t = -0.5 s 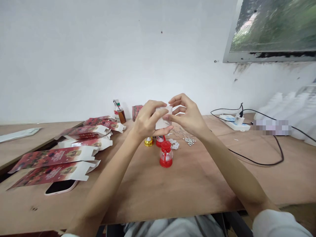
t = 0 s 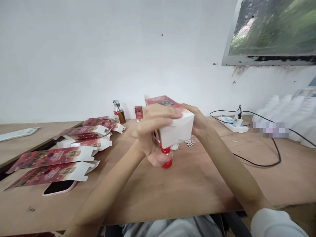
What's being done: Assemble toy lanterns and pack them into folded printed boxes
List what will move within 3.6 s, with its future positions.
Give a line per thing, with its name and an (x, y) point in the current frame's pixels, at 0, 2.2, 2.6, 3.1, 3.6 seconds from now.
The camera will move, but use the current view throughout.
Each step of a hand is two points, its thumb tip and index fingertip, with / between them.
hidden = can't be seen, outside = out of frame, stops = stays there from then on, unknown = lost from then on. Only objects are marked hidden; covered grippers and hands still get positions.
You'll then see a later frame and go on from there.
red printed folding box: (170, 121) (153, 113) (163, 119) (169, 131) (168, 131)
red toy lantern: (167, 157) (163, 146) (182, 108) (178, 108) (177, 110)
left hand: (184, 125)/(172, 119) (153, 125)/(153, 106) (163, 134)/(165, 111) (177, 130)/(169, 113) (175, 130)/(170, 106)
right hand: (174, 102)/(162, 106) (167, 130)/(169, 125) (185, 95)/(185, 97) (174, 106)/(179, 97) (172, 108)/(179, 102)

